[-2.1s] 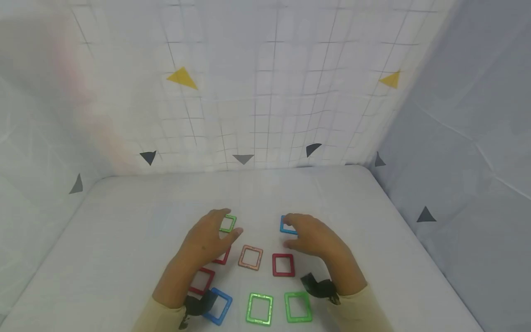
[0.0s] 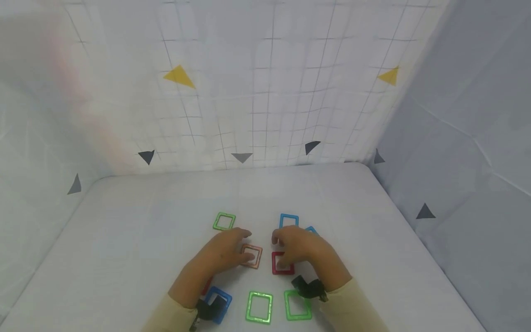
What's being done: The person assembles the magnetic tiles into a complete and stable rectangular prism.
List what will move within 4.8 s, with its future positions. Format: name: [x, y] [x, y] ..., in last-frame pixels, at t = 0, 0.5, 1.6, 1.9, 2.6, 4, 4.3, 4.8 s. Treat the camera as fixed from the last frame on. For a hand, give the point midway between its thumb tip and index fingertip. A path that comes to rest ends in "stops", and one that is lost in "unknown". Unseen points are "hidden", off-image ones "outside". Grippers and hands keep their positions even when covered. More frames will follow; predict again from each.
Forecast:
red square magnetic tile: [283, 263] [283, 263] [283, 262] [281, 259] [278, 257] [274, 257] stops
left hand: [258, 247] [259, 255] [259, 260] [258, 261] [259, 261] [261, 263] [256, 257] [242, 257]

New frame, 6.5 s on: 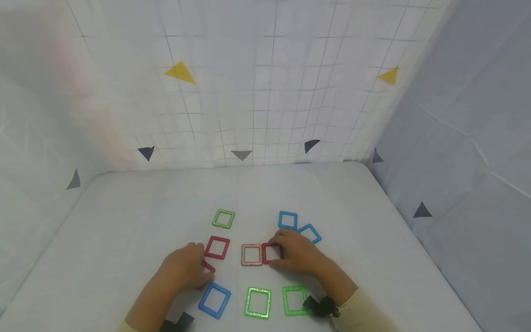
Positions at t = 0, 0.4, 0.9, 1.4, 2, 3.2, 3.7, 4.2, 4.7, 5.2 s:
red square magnetic tile: [202, 270] [205, 266] [213, 261] [223, 255] [234, 253] [244, 253] stops
left hand: [214, 271] [215, 268] [224, 262] [231, 256] [238, 249] [247, 249] stops
right hand: [274, 255] [274, 255] [275, 256] [275, 256] [276, 255] [277, 255] [277, 255] [277, 255] [276, 256] [268, 285]

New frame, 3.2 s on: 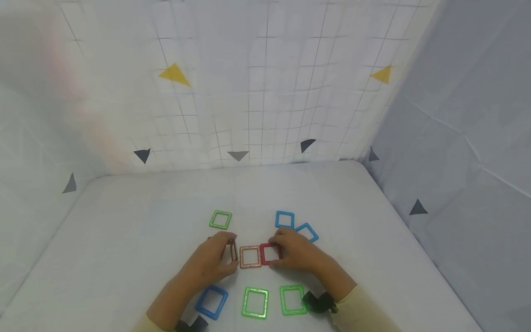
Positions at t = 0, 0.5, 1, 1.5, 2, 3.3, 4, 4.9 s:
green square magnetic tile: [255, 302] [255, 302] [255, 302] [255, 302] [255, 302] [261, 282] [263, 267] [257, 262]
right hand: [274, 254] [274, 254] [274, 255] [273, 256] [265, 285] [266, 274] [268, 261] [265, 260]

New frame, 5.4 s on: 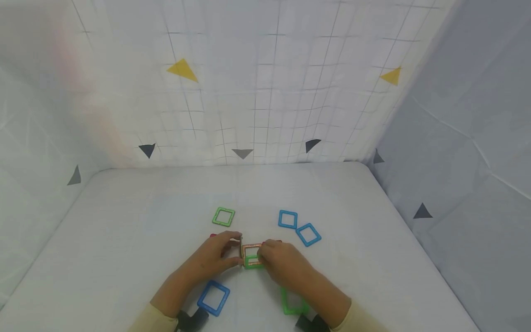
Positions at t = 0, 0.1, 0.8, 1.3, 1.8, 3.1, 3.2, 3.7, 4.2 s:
right hand: [264, 261] [264, 260] [261, 260] [261, 259] [265, 260] [279, 264] [282, 268] [296, 283] [296, 284]

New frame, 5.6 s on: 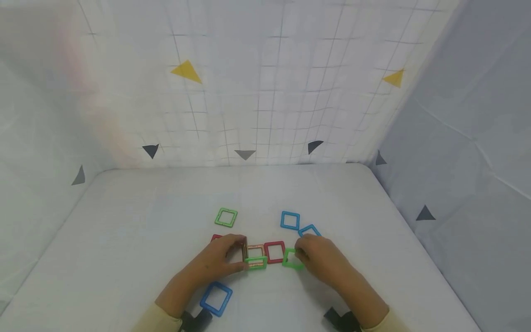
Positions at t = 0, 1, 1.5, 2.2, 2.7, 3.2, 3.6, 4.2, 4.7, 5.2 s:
green square magnetic tile: [294, 259] [280, 259] [278, 259] [278, 261] [273, 269] stops
blue square magnetic tile: [310, 232] [310, 232] [310, 232] [310, 232] [310, 232] [310, 232] [311, 236] [305, 240] [296, 247] [290, 250]
right hand: [300, 256] [287, 259] [281, 258] [287, 240] [286, 250] [314, 232] [326, 234] [318, 236] [304, 244] [298, 249]

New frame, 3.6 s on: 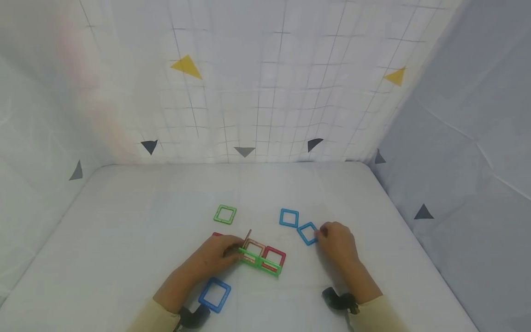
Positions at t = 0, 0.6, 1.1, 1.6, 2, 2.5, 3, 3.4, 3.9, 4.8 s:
blue square magnetic tile: [309, 233] [304, 238] [295, 244] [289, 248] [283, 247] [277, 244] [270, 241] [266, 239] [261, 239] [261, 238]
right hand: [325, 232] [317, 234] [302, 242] [296, 246] [290, 246] [284, 243] [276, 241] [272, 239] [269, 240] [291, 225]

